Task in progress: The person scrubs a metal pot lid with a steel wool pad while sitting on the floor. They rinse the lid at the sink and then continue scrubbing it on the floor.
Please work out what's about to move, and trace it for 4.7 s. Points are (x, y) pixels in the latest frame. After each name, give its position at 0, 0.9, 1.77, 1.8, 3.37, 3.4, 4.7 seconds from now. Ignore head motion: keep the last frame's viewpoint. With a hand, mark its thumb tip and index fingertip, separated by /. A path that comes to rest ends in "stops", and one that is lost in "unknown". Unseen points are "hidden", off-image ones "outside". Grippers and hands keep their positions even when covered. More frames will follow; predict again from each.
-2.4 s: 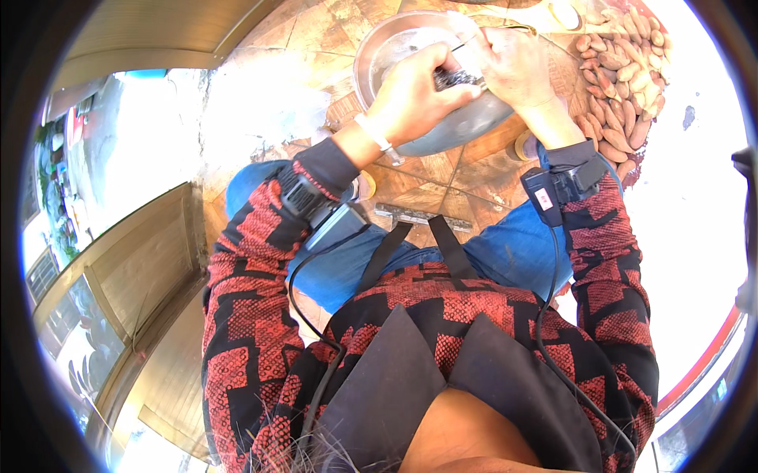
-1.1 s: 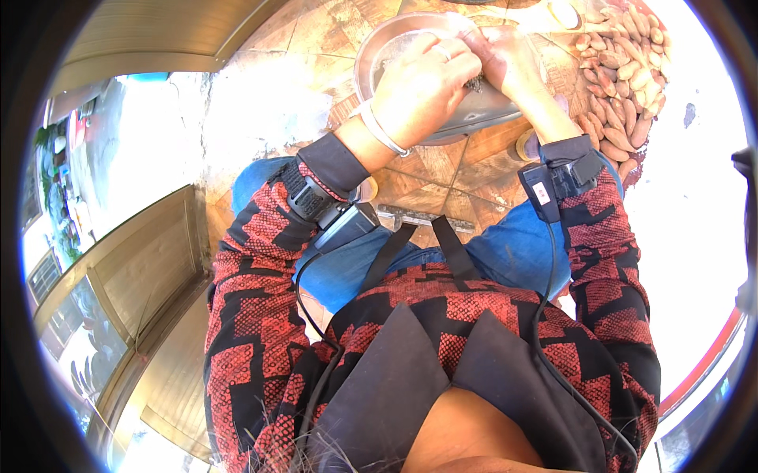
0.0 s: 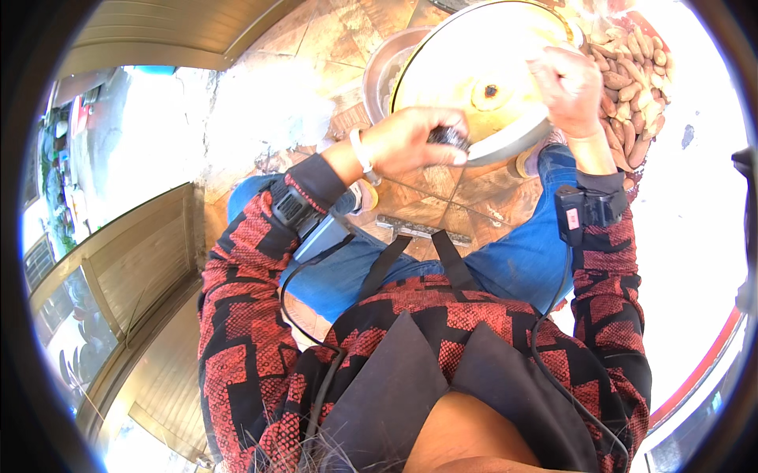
round metal pot lid: (488, 83) (493, 41) (447, 77) (443, 78) (469, 100) (466, 101) (473, 82)
steel wool pad: (448, 138) (473, 119) (475, 22) (452, 8) (481, 119) (484, 122) (467, 37)
left hand: (463, 163)/(462, 143) (470, 141)/(474, 102) (465, 39)/(468, 29) (451, 28)/(452, 17) (483, 126)/(477, 112) (487, 130)/(483, 116) (464, 12)/(468, 16)
right hand: (529, 55)/(549, 75) (586, 70)/(578, 58) (540, 72)/(537, 26) (540, 72)/(536, 30) (528, 106)/(537, 92) (526, 108)/(534, 94) (516, 98)/(518, 62)

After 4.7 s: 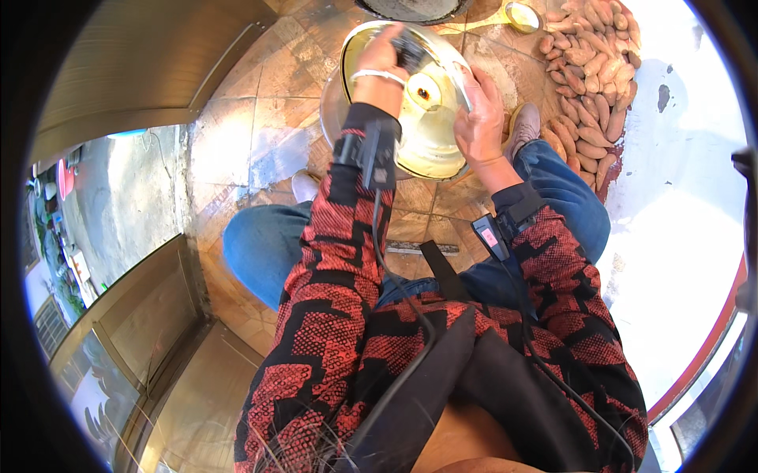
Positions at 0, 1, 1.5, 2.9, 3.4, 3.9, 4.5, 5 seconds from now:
round metal pot lid: (417, 99) (397, 115) (393, 116) (395, 105) (387, 99) (387, 101) (390, 99) (393, 105)
steel wool pad: (407, 51) (376, 67) (349, 63) (384, 94) (396, 110) (392, 106) (389, 89) (366, 66)
left hand: (399, 25)/(404, 29) (360, 42)/(370, 48) (337, 45)/(349, 46) (383, 84)/(385, 82) (397, 96)/(398, 94) (391, 91)/(392, 88) (394, 84)/(397, 78) (357, 49)/(366, 53)
right hand: (466, 105)/(459, 68) (446, 110)/(424, 82) (448, 114)/(422, 89) (438, 137)/(415, 93) (441, 136)/(412, 94) (442, 140)/(414, 103) (424, 131)/(426, 81) (432, 134)/(431, 74)

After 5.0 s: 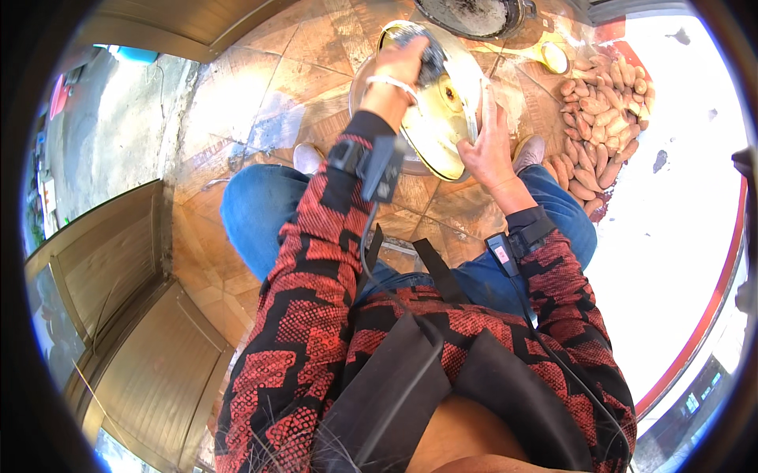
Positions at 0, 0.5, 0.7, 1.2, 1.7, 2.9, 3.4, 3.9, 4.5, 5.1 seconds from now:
round metal pot lid: (441, 101) (439, 102) (442, 100) (430, 84) (420, 92) (436, 92) (497, 83) (478, 80) (435, 89) (443, 90)
steel wool pad: (425, 57) (421, 66) (416, 58) (436, 120) (378, 75) (449, 112) (409, 96) (381, 87) (452, 102) (468, 90)
left hand: (423, 39)/(427, 45) (431, 59)/(432, 64) (414, 40)/(419, 47) (455, 120)/(437, 105) (395, 70)/(396, 78) (448, 89)/(449, 90) (394, 109)/(392, 93) (395, 88)/(378, 82) (464, 94)/(461, 88) (480, 89)/(465, 83)
right hand: (466, 138)/(487, 85) (466, 145)/(464, 97) (464, 144)/(462, 98) (455, 135)/(470, 92) (449, 139)/(454, 104) (477, 126)/(502, 83) (564, 123)/(574, 93) (536, 122)/(540, 84) (486, 134)/(480, 97) (482, 129)/(488, 101)

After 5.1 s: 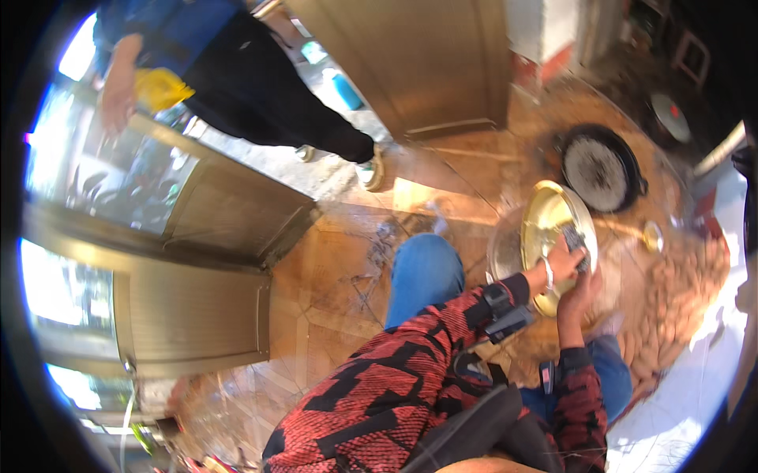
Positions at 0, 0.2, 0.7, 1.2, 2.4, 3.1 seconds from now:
steel wool pad: (573, 244) (547, 235) (544, 228) (527, 233) (556, 261) (547, 234)
left hand: (581, 244)/(574, 238) (556, 232)/(558, 230) (554, 215)/(555, 214) (541, 224)/(540, 221) (563, 256)/(561, 253) (555, 228)/(555, 224)
right hand: (574, 277)/(585, 255) (564, 282)/(566, 253) (556, 283)/(568, 255) unknown

